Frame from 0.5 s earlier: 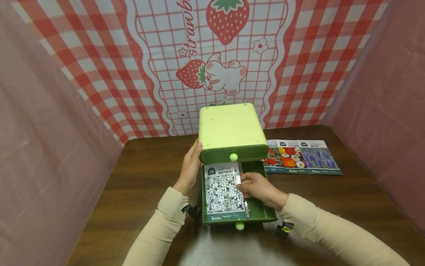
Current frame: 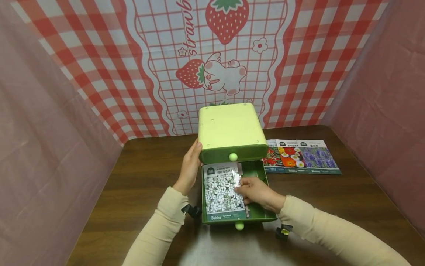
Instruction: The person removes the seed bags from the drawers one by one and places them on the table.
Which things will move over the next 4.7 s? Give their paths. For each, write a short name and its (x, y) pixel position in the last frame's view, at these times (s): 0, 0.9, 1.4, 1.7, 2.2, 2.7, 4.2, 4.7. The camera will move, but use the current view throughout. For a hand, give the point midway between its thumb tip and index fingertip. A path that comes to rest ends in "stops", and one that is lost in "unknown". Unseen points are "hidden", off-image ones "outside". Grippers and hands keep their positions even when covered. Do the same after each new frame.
white flower seed packet: (224, 192) (239, 192) (261, 195) (280, 192) (297, 178) (287, 176) (281, 185) (281, 185)
right hand: (243, 190) (260, 188) (279, 192) (298, 189) (311, 178) (300, 177) (294, 186) (296, 185)

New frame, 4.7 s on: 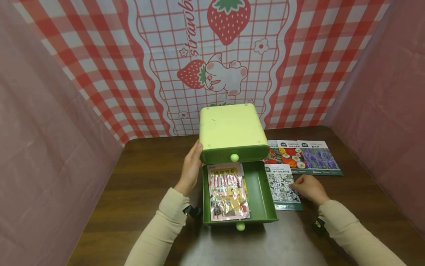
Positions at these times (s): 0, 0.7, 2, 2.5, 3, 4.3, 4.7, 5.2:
right hand: (297, 186) (299, 169) (240, 182) (237, 187) (237, 187) (236, 184) (237, 179) (242, 172)

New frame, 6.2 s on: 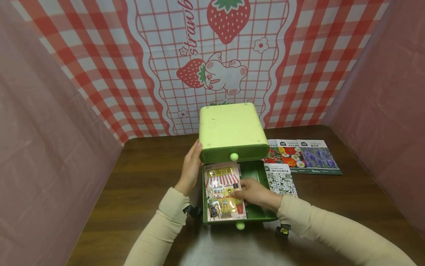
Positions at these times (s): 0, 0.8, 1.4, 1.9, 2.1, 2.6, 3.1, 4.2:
pink illustrated seed packet: (224, 191) (233, 188) (251, 194) (277, 196) (287, 194) (306, 180) (312, 172) hidden
right hand: (238, 195) (243, 186) (260, 188) (285, 190) (295, 188) (315, 176) (323, 169) unknown

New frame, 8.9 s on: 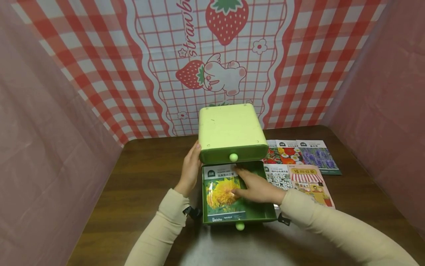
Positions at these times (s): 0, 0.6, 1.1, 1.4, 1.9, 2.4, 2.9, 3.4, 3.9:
yellow sunflower seed packet: (224, 193) (223, 192) (224, 193) (224, 192) (224, 192) (227, 189) (236, 191) (250, 192) (271, 190)
right hand: (237, 176) (242, 171) (241, 180) (241, 189) (240, 192) (244, 185) (254, 186) (268, 189) (285, 186)

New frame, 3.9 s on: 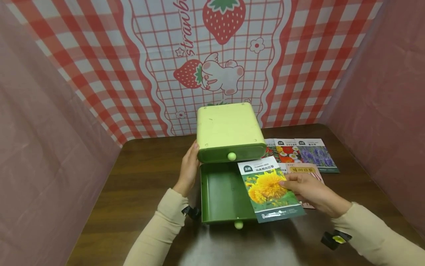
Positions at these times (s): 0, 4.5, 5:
yellow sunflower seed packet: (270, 188) (329, 183) (329, 183)
right hand: (283, 184) (344, 173) (316, 160)

